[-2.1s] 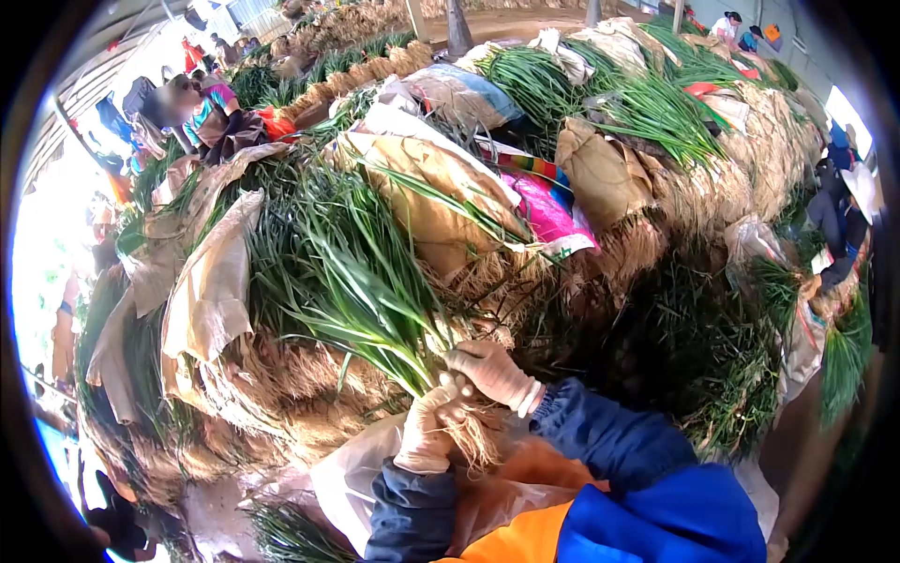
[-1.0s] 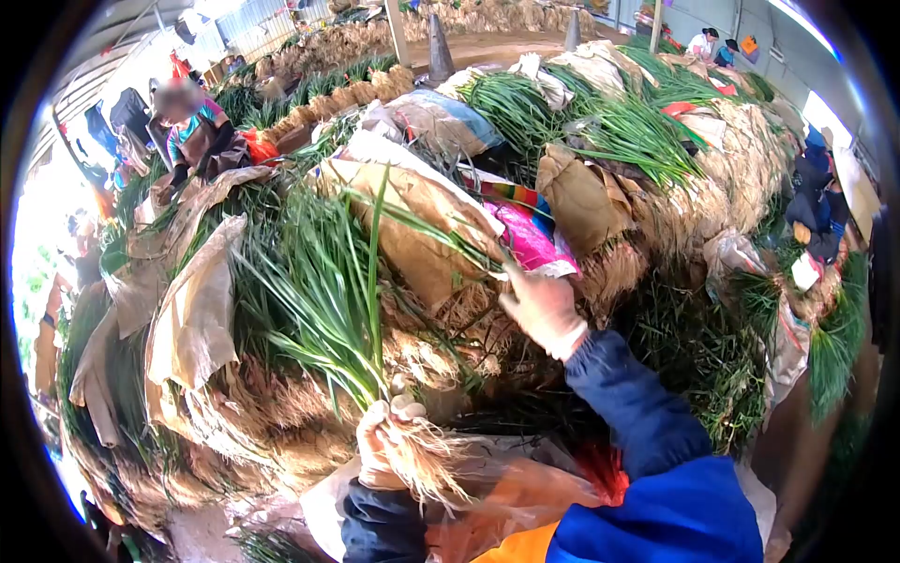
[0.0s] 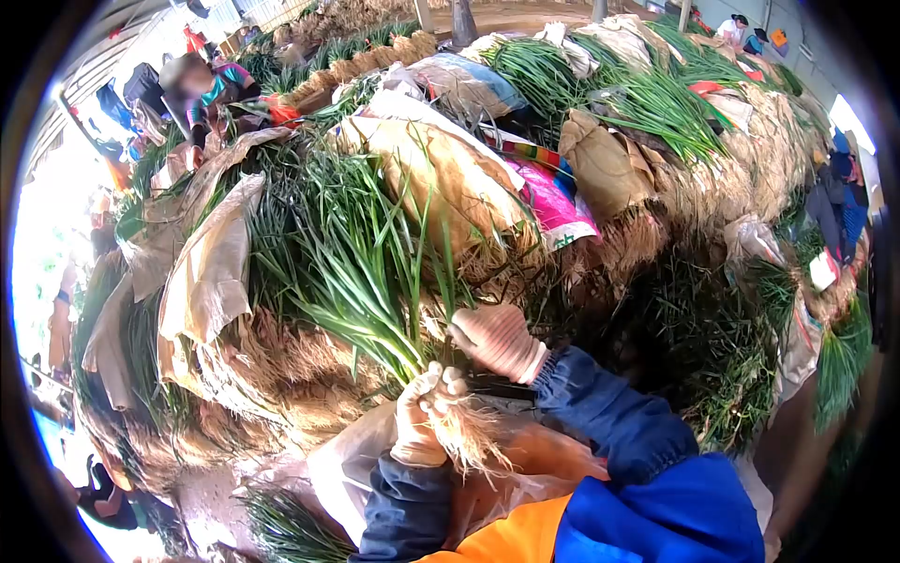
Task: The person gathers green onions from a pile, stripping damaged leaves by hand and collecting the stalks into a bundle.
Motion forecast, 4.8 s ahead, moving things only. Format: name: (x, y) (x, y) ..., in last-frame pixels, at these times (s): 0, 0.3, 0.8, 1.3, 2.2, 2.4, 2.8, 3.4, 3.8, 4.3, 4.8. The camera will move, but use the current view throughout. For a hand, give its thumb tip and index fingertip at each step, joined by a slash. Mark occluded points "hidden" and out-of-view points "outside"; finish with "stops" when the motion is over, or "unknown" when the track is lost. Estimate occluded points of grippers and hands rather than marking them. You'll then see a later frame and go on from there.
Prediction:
bundle of green onions: (394, 335) (393, 352) (392, 355) (189, 306) (341, 326) (354, 342) (350, 329) (387, 342) (374, 357) (361, 373) (351, 358)
loose bunch of green onions: hidden hidden hidden (352, 223) (425, 185) (434, 192) stops
single green onion: (443, 289) (448, 302) (421, 296) (218, 218) hidden hidden hidden hidden hidden hidden hidden
single green onion: hidden hidden hidden hidden hidden (446, 149) (454, 158) (423, 273) (423, 291) (408, 314) hidden
left hand: (428, 378)/(433, 371) (431, 390)/(435, 388) (435, 401)/(446, 394) (224, 356)/(232, 333) (378, 357)/(392, 348) (386, 375)/(404, 366) (391, 365)/(401, 360) (430, 366)/(440, 355) (414, 386)/(423, 387) (395, 419)/(405, 420) (381, 409)/(392, 391)
right hand: (455, 327)/(464, 326) (531, 311)/(538, 304) (446, 360)/(446, 360) (415, 266)/(425, 219) (493, 248)/(481, 218) (507, 207)/(509, 202) (495, 210)/(498, 208) (443, 319)/(437, 314) (516, 336)/(523, 330) (504, 283)/(504, 293) (505, 231)/(515, 226)

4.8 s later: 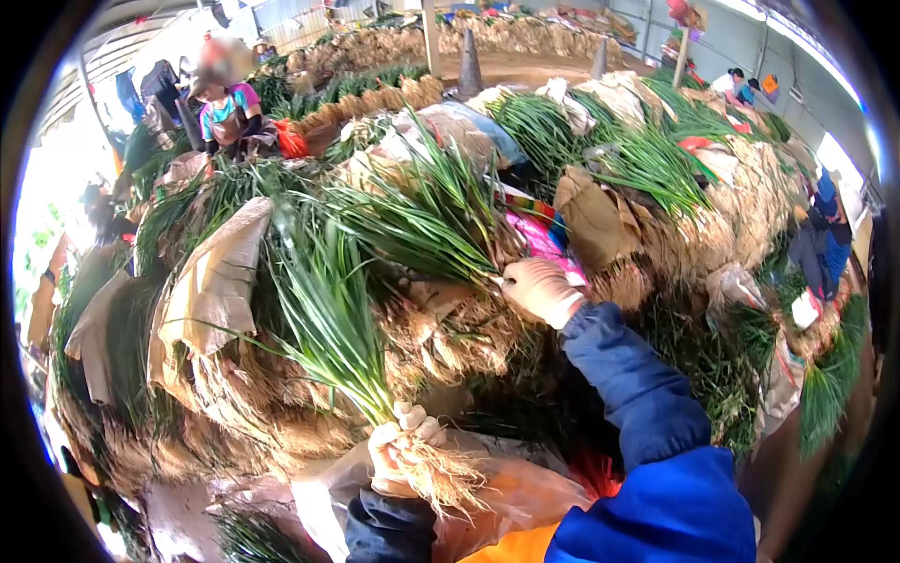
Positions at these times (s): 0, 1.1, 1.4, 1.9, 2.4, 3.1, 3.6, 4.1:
bundle of green onions: (363, 380) (384, 386) (394, 381) (410, 376) (370, 378) (364, 359) (384, 365) (381, 376)
left hand: (389, 429)/(399, 413) (412, 425)/(424, 406) (415, 417)/(432, 396) (447, 417)/(454, 411) (404, 420)/(410, 410) (382, 400)/(395, 391) (420, 403)/(434, 392) (409, 421)/(424, 412)
right hand: (506, 276)/(515, 273) (489, 309)/(487, 321) (503, 335)/(515, 331) (465, 383)/(464, 378) (534, 397)/(537, 389) (506, 262)/(509, 266) (485, 379)/(475, 369) (414, 376)/(425, 355)

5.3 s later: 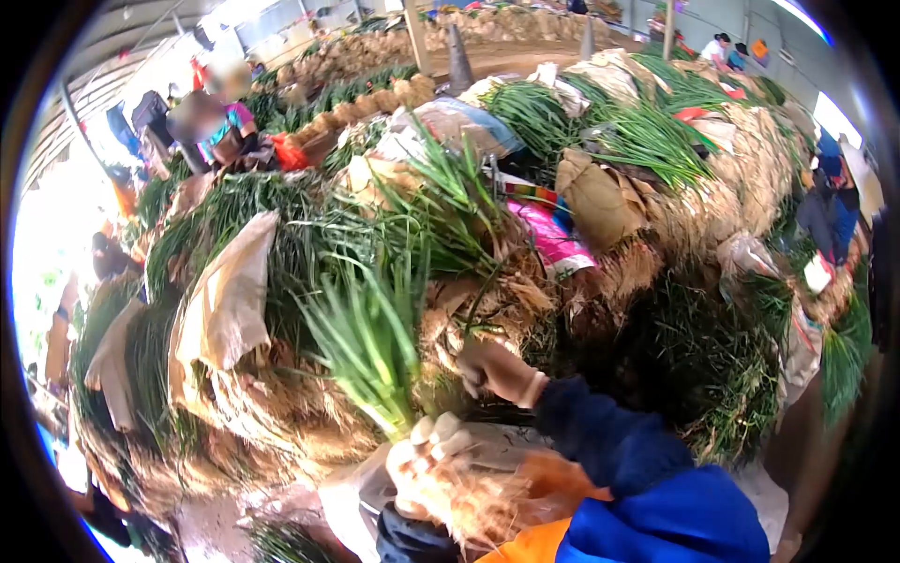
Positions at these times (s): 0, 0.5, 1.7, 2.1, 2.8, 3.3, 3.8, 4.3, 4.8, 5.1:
bundle of green onions: (391, 401) (382, 373) (328, 369) (305, 352) (406, 375) (401, 395) (347, 389) (372, 373) (431, 367) (428, 382)
single green onion: hidden hidden (472, 190) (470, 191) (441, 297) (443, 315) (396, 296) hidden hidden hidden
single green onion: hidden hidden hidden hidden (489, 203) (489, 203) (489, 203) (496, 209) (464, 304) (460, 309)
left hand: (401, 444)/(415, 441) (407, 409)/(419, 397) (334, 414)/(339, 417) (341, 390)/(348, 393) (443, 407)/(457, 401) (423, 425)/(440, 415) (380, 434)/(391, 413) (397, 413)/(408, 396) (464, 396)/(478, 389) (462, 413)/(473, 404)
right hand: (467, 372)/(473, 380) (528, 272)/(538, 274) (529, 285)/(531, 284) (492, 227)/(502, 231) (451, 346)/(464, 344) (445, 383)/(449, 382) (566, 421)/(556, 407) (515, 250)/(526, 251) (471, 358)/(491, 348) (461, 355)/(478, 352)

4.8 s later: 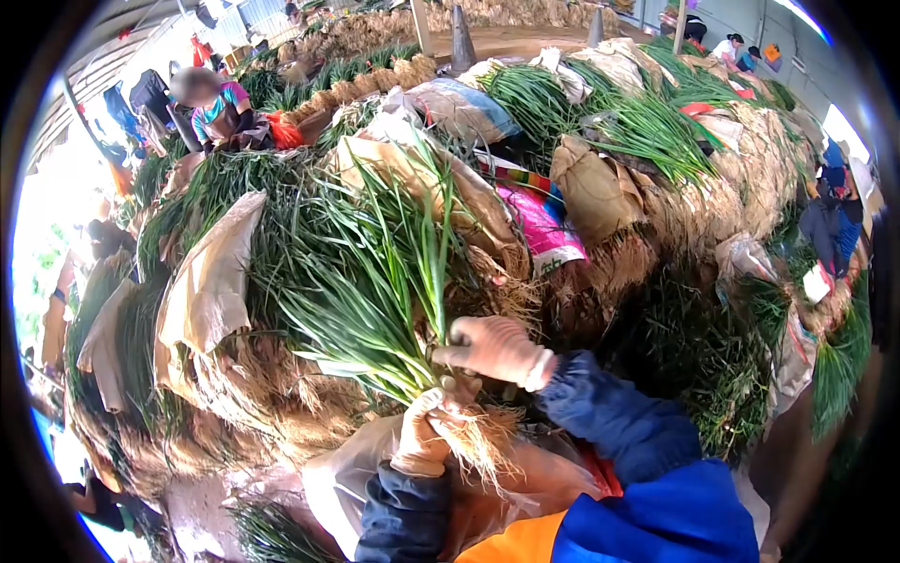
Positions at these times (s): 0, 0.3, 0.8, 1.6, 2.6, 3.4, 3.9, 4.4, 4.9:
bundle of green onions: (401, 359) (398, 374) (376, 396) (306, 381) (386, 377) (357, 407) (372, 406) stops
single green onion: (436, 296) (432, 301) (408, 314) hidden hidden hidden hidden hidden hidden
left hand: (434, 392)/(449, 384) (432, 409)/(445, 399) (388, 433)/(409, 423) (323, 431)/(343, 418) (405, 413)/(432, 401) (365, 444)/(387, 446) (370, 441)/(392, 441) (375, 448)/(398, 445) (374, 450)/(397, 445)
right hand: (442, 352)/(466, 342) (433, 348)/(452, 346) (470, 314)/(468, 328) (547, 419)/(540, 405) (428, 358)/(449, 351) (495, 360)/(505, 356) (415, 399)/(410, 381) (432, 321)/(439, 343) (405, 394)/(405, 388)

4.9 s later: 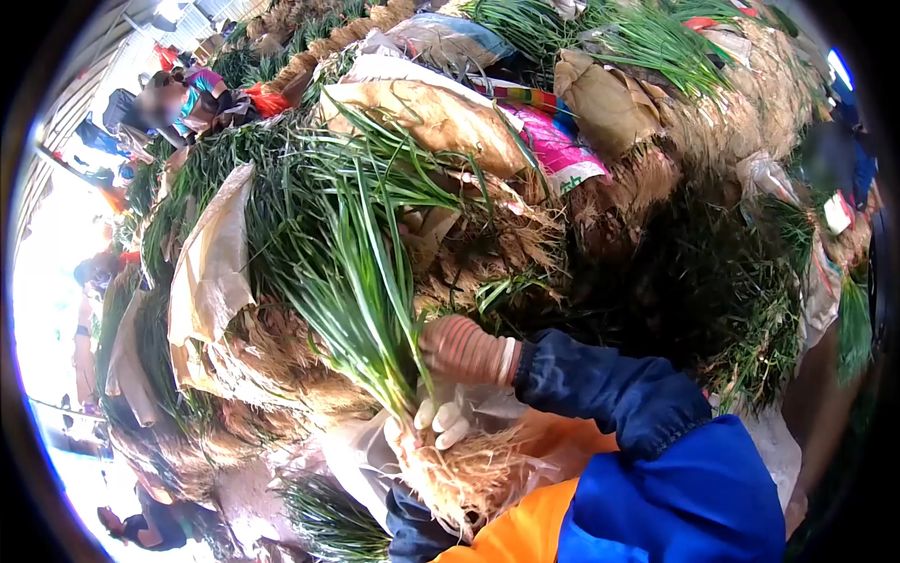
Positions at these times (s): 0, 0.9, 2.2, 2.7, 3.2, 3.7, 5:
bundle of green onions: (391, 373) (341, 385) (360, 355) (377, 355) (369, 349) (376, 359) (384, 370)
single green onion: hidden hidden (448, 207) (443, 209) (437, 237) (438, 267) (429, 274)
left hand: (396, 418)/(420, 409) (350, 427)/(373, 417) (370, 395)/(400, 378) (400, 393)/(428, 375) (402, 388)/(421, 376) (399, 386)/(429, 371) (407, 404)/(440, 401)
right hand: (426, 347)/(425, 340) (509, 305)/(522, 298) (521, 274)/(540, 258) (471, 246)/(494, 235) (440, 266)/(446, 268) (498, 189)/(496, 205) (421, 273)/(438, 266)

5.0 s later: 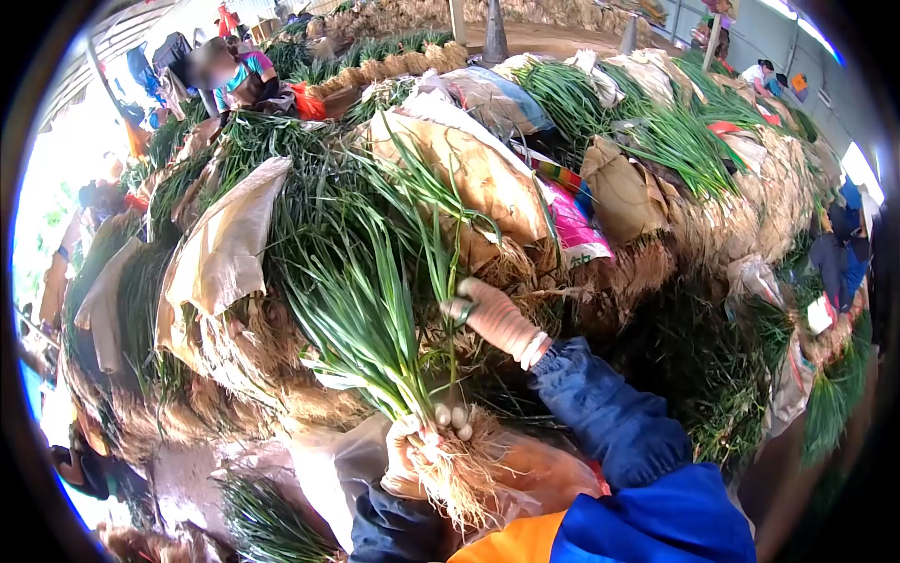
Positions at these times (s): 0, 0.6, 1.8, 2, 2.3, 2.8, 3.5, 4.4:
bundle of green onions: (398, 383) (394, 384) (399, 389) (407, 389) (386, 384) (389, 365) (404, 374) (382, 364)
single green onion: (451, 310) (432, 311) hidden hidden hidden hidden hidden hidden
single green onion: hidden hidden (471, 283) (471, 283) (471, 283) (474, 286) (428, 317) hidden
left hand: (413, 418)/(443, 421) (405, 420)/(418, 427) (411, 429)/(433, 422) (417, 434)/(437, 423) (393, 424)/(435, 400) (399, 402)/(426, 386) (419, 412)/(444, 405) (393, 412)/(416, 392)
right hand: (443, 307)/(456, 305) (434, 332)/(444, 325) (412, 354)/(422, 344) (444, 302)/(442, 311) (510, 335)/(522, 313) (504, 321)/(522, 316) (434, 355)/(447, 353) (474, 295)/(489, 274)

